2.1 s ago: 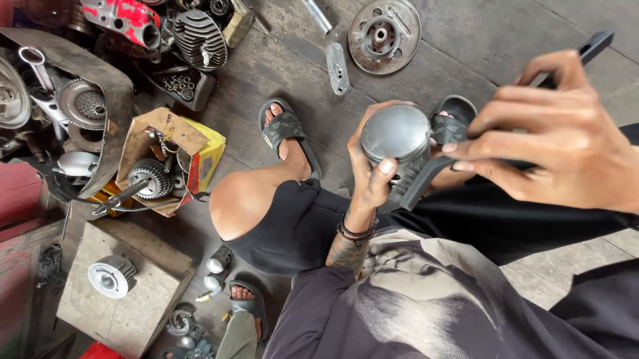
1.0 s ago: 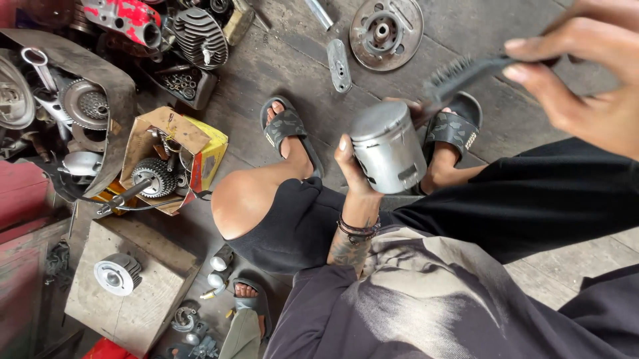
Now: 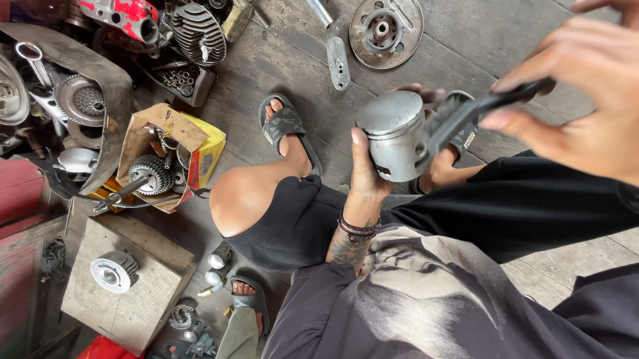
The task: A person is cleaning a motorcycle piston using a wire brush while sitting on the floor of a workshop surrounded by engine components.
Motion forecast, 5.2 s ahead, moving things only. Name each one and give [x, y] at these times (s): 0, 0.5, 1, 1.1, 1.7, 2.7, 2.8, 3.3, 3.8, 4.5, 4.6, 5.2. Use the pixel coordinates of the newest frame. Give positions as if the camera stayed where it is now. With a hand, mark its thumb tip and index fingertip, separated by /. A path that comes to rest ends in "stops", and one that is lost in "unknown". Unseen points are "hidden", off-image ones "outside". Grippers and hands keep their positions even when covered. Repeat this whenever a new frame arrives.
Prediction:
silver metal piston: [394, 137] [400, 138] [390, 137] [388, 137] [398, 126] [396, 126] [398, 128] [404, 114] [397, 109] [395, 110] [398, 116] [382, 126]
grey-handled wire brush: [494, 103] [503, 108] [494, 112] [501, 94] [496, 109] [507, 88] [505, 107] [513, 98] [511, 88] [510, 88] [510, 81] [478, 106]
left hand: [353, 134]/[405, 95] [365, 137]/[406, 89] [339, 118]/[403, 92] [343, 118]/[403, 91] [375, 125]/[398, 79] [370, 134]/[394, 85] [374, 135]/[396, 84] [376, 115]/[390, 75] [369, 113]/[381, 68] [361, 115]/[387, 67] [361, 115]/[388, 68] [358, 123]/[393, 76]
right hand: [481, 116]/[508, 91] [453, 128]/[492, 112] [446, 141]/[478, 124] [455, 120]/[493, 103] [440, 119]/[479, 110] [456, 112]/[492, 98] [448, 132]/[480, 114] [447, 126]/[479, 109] [443, 120]/[480, 100] [451, 116]/[490, 92] [450, 123]/[489, 95] [448, 133]/[471, 105]

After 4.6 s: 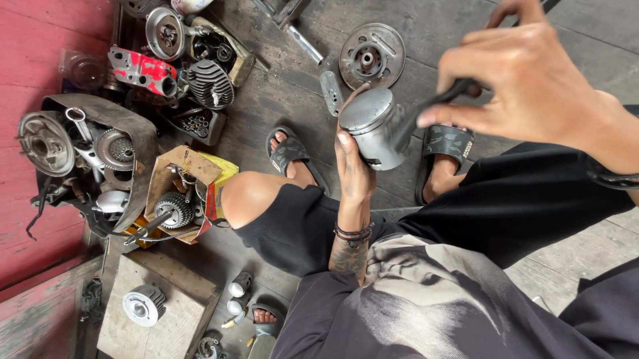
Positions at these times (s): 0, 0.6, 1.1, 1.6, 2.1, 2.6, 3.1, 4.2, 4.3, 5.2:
silver metal piston: [374, 129] [362, 139] [378, 142] [381, 135] [402, 88] [410, 52] [387, 69] [305, 59] [312, 55] [354, 85]
grey-handled wire brush: [464, 88] [446, 113] [437, 105] [410, 116] [420, 34] outside outside [466, 107] [491, 111] [477, 174]
left hand: [340, 131]/[362, 89] [338, 138]/[368, 95] [336, 132]/[378, 110] [320, 139]/[351, 108] [248, 261]/[229, 247] [192, 193]/[184, 193] [400, 88]/outside [360, 49]/[279, 1] [366, 44]/outside [380, 62]/[349, 37]
right hand: [420, 130]/[449, 102] [424, 139]/[440, 112] [423, 160]/[411, 90] [407, 154]/[377, 98] [416, 93]/[410, 64] [427, 30]/[416, 29] [419, 48]/[377, 31] [502, 107]/[446, 92] [500, 161]/[456, 95] [414, 173]/[406, 140]

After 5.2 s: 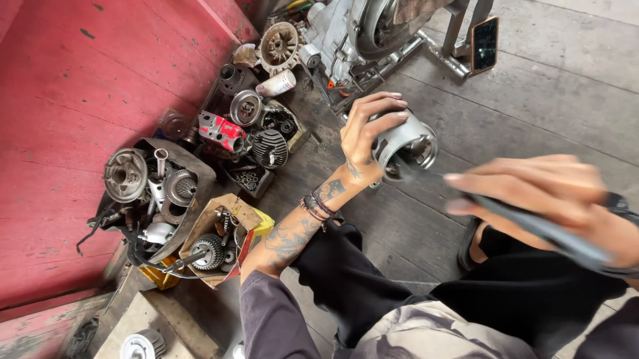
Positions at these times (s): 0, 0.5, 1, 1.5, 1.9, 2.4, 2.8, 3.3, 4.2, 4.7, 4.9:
silver metal piston: [405, 148] [408, 142] [410, 150] [410, 154] [407, 152] [397, 140] [410, 147] [416, 146] [415, 161] stops
grey-handled wire brush: [499, 208] [473, 176] [484, 174] [501, 185] [506, 198] [490, 185] [482, 179] [500, 184] [505, 190] [502, 203] [500, 213]
left hand: [424, 137]/[407, 115] [419, 136]/[407, 110] [420, 141]/[410, 116] [419, 146]/[408, 118] [417, 146]/[406, 115] [413, 145]/[397, 108] [421, 164]/[411, 119] [421, 158]/[414, 117] [418, 172]/[418, 129] [414, 157]/[413, 128] [414, 157]/[412, 128]
right hand: [449, 209]/[444, 179] [450, 159]/[460, 170] [444, 179]/[440, 165] [443, 183]/[437, 175] [454, 192]/[450, 186] [462, 186]/[457, 181] [463, 174]/[462, 166] [464, 180]/[468, 170] [484, 201]/[481, 191] [468, 206]/[495, 188] [474, 221]/[496, 196]

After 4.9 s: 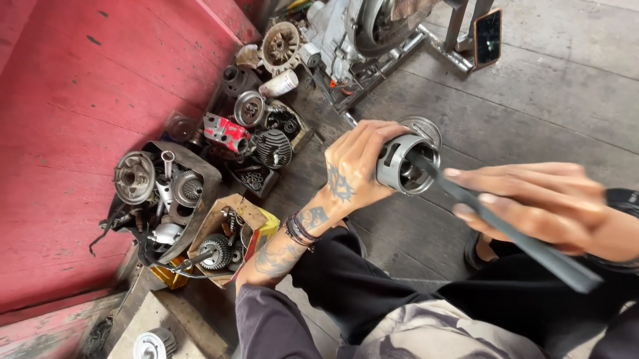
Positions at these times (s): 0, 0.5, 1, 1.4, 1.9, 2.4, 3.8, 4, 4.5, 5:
silver metal piston: [407, 164] [400, 162] [398, 169] [402, 178] [403, 180] [410, 189] [395, 179] [403, 181] [397, 176] [392, 171]
grey-handled wire brush: [494, 217] [473, 206] [493, 218] [520, 186] [520, 190] [522, 213] [500, 232] [489, 254] [452, 236] [467, 241]
left hand: [409, 159]/[404, 131] [404, 159]/[400, 132] [400, 161]/[398, 135] [410, 174]/[407, 144] [410, 177]/[408, 149] [416, 180]/[418, 155] [410, 194]/[408, 151] [416, 199]/[414, 153] [412, 197]/[405, 149] [409, 189]/[401, 144]
right hand: [469, 224]/[488, 200] [454, 199]/[473, 198] [466, 214]/[479, 211] [486, 199]/[504, 181] [482, 199]/[510, 183] [471, 202]/[500, 195] [489, 239]/[479, 228] [485, 259]/[469, 242] [447, 237]/[436, 229] [470, 255]/[463, 243]

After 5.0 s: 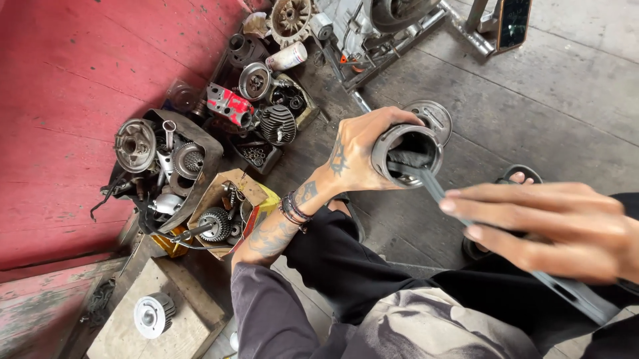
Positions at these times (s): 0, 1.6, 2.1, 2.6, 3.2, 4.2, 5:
silver metal piston: [406, 156] [399, 151] [409, 153] [410, 141] [409, 133] [404, 141] [389, 122]
grey-handled wire brush: [484, 234] [551, 138] [520, 193] [563, 138] [558, 145] hidden [481, 129]
left hand: [423, 176]/[419, 127] [417, 171]/[403, 110] [425, 168]/[422, 118] [401, 175]/[402, 103] [417, 156]/[401, 103] [409, 180]/[383, 108] [357, 96]/[397, 59]
right hand: [485, 249]/[480, 237] [624, 140]/[615, 127] [555, 226]/[566, 195] [606, 160]/[603, 197] [634, 139]/[611, 122] outside [496, 136]/[497, 119]

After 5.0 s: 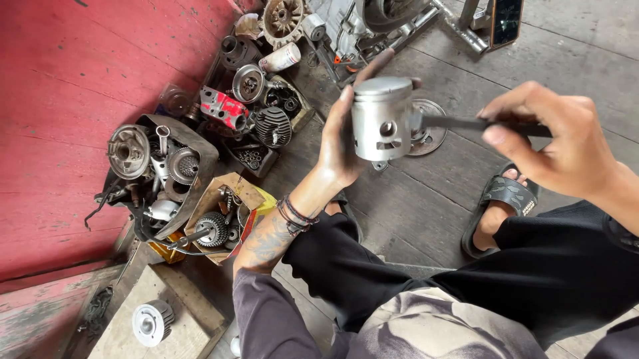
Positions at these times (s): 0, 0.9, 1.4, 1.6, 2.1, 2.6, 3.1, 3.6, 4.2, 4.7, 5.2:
silver metal piston: [382, 119] [379, 141] [379, 131] [381, 127] [395, 117] [405, 123] [396, 136] [407, 144] [415, 158] [413, 165] [408, 163]
grey-handled wire brush: [474, 124] [469, 126] [451, 135] [447, 158] [460, 140] [444, 170] [458, 173] [485, 160] [485, 178] [494, 169] [494, 161]
left hand: [350, 92]/[389, 55] [347, 97]/[433, 92] [346, 89]/[407, 102] [352, 86]/[421, 90] [368, 97]/[415, 68] [391, 113]/[413, 76] [376, 112]/[418, 85] [430, 153]/[424, 110] [432, 166]/[434, 129] [431, 168]/[434, 133] [428, 176]/[429, 130]
right hand: [489, 131]/[490, 114] [460, 150]/[464, 136] [454, 157]/[455, 147] [453, 169]/[445, 157] [469, 147]/[463, 129] [456, 172]/[450, 171] [462, 177]/[454, 172] [490, 159]/[492, 148] [459, 180]/[462, 179] [465, 182]/[475, 184] [469, 175]/[479, 175]

